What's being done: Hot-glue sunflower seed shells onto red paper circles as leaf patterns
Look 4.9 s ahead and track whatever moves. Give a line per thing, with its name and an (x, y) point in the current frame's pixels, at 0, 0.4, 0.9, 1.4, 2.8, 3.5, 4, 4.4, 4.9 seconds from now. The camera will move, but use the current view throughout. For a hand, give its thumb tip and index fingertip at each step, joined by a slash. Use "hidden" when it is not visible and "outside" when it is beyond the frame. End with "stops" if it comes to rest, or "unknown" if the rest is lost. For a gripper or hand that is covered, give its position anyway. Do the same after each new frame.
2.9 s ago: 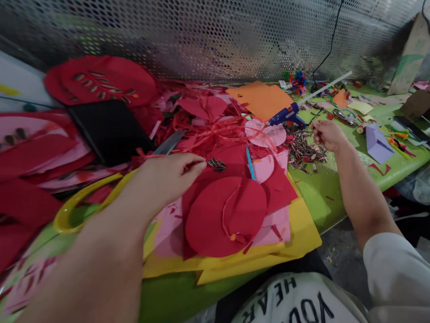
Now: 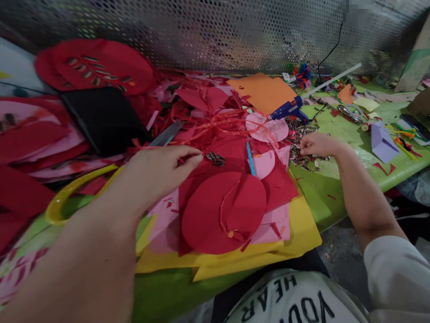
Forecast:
handful of sunflower seed shells: hidden (316, 135) (324, 124) hidden hidden hidden hidden hidden hidden
right hand: (302, 153)/(305, 154) (304, 129)/(313, 132) (314, 112)/(319, 119) (310, 119)/(318, 128) (329, 157)/(326, 156) (324, 149)/(327, 153) (316, 147)/(313, 148) (315, 144)/(310, 142) (313, 148)/(313, 150)

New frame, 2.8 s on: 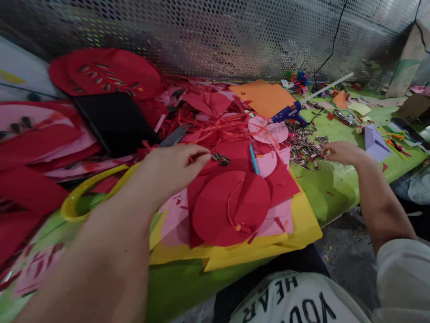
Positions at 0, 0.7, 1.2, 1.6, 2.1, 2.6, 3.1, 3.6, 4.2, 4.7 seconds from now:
left hand: (206, 155)/(208, 154) (205, 154)/(208, 154) (207, 155)/(208, 155) (207, 155)/(208, 155) (206, 156)/(207, 154) (206, 156)/(208, 155) (206, 155)/(207, 153) (204, 156)/(206, 155) (201, 161)/(207, 165) (193, 174)/(212, 167)
right hand: (326, 157)/(324, 157) (322, 149)/(324, 154) (314, 148)/(311, 149) (313, 145)/(308, 144) (311, 149)/(311, 151) (310, 130)/(317, 137) (324, 116)/(327, 127) (314, 151)/(314, 153) (274, 147)/(279, 150) (225, 154)/(230, 158)

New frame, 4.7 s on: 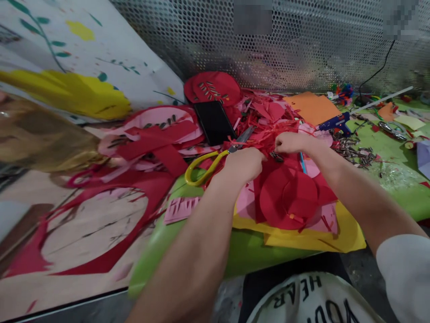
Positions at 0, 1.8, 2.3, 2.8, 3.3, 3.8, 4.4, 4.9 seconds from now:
left hand: (256, 164)/(266, 161) (257, 157)/(258, 159) (253, 156)/(255, 154) (257, 156)/(257, 154) (256, 156)/(256, 154) (257, 156)/(258, 154) (256, 158)/(259, 158) (278, 171)/(269, 176)
right hand: (278, 152)/(280, 155) (341, 146)/(333, 147) (343, 147)/(337, 146) (344, 149)/(340, 151) (349, 156)/(342, 153) (349, 148)/(345, 150) (290, 148)/(283, 148) (336, 134)/(336, 138)

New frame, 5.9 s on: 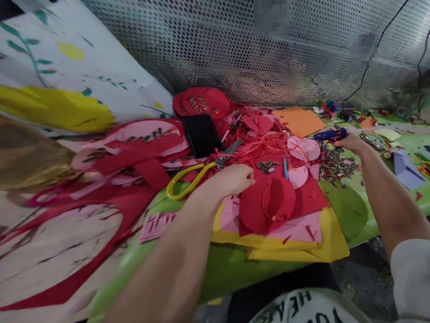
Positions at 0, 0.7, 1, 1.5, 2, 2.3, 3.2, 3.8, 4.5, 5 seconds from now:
blue hot glue gun: (332, 135) (323, 141) (313, 151) (299, 167) (299, 167) (300, 166) (295, 173) (294, 176) stops
red paper circle with string and bead: (267, 204) (277, 198) (284, 189) (276, 193) (275, 188) (279, 186) (278, 198) stops
left hand: (251, 182)/(248, 188) (258, 179)/(253, 187) (284, 197)/(288, 196) (294, 218)/(294, 206) (290, 218)/(292, 204) (289, 209)/(289, 198) (289, 223)/(292, 205) (293, 224)/(293, 204) (293, 222)/(294, 203) (291, 220)/(296, 207)
right hand: (332, 145)/(333, 139) (312, 154)/(310, 154) (304, 164)/(307, 164) (295, 181)/(306, 176) (294, 179)/(302, 173) (295, 178)/(303, 173) (290, 186)/(303, 178) (290, 188)/(298, 181) (291, 189)/(301, 181) (291, 191)/(299, 184)

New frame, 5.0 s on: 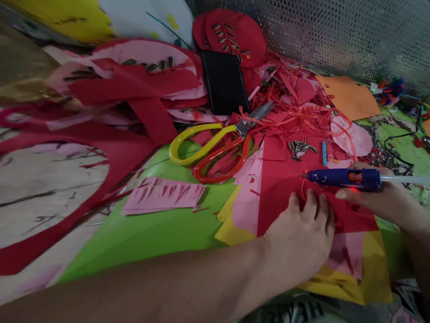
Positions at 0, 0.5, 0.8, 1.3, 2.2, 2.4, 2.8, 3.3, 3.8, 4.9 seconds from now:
blue hot glue gun: (345, 179) (343, 180) (346, 179) (345, 179) (347, 179) (341, 181) (342, 181) (343, 179) (391, 141) (394, 142)
left hand: (324, 230)/(329, 212) (324, 229)/(329, 211) (325, 229)/(330, 211) (324, 231)/(330, 212) (325, 229)/(329, 210) (325, 228)/(329, 209) (324, 229)/(328, 209) (323, 229)/(328, 209) (329, 204)/(315, 196) (297, 151)/(298, 153)
right hand: (335, 194)/(343, 186) (332, 193)/(344, 188) (333, 193)/(348, 188) (332, 192)/(348, 189) (333, 192)/(349, 187) (330, 195)/(348, 191) (331, 193)/(343, 188) (333, 191)/(342, 185) (406, 144)/(375, 149) (398, 143)/(373, 151)

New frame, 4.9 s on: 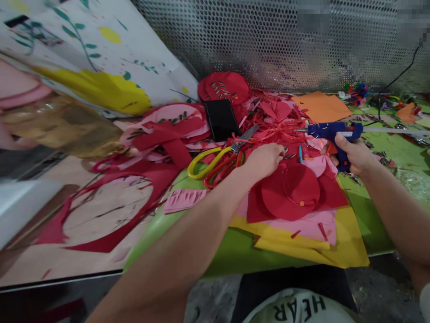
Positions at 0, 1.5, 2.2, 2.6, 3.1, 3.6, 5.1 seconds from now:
blue hot glue gun: (336, 134) (333, 137) (333, 137) (333, 137) (329, 139) (327, 141) (318, 152)
single sunflower seed shell: hidden hidden (271, 150) (272, 155) (279, 170) (276, 179) (284, 174)
left hand: (279, 157)/(282, 158) (263, 154)/(265, 156) (271, 158)/(270, 153) (272, 152)/(272, 155) (275, 171)/(273, 174) (268, 181)/(276, 181) (280, 177)/(281, 181)
right hand: (333, 134)/(329, 144) (330, 142)/(325, 145) (331, 142)/(325, 142) (330, 141)/(324, 143) (325, 144)/(325, 148) (322, 148)/(323, 155) (309, 164)/(315, 165)

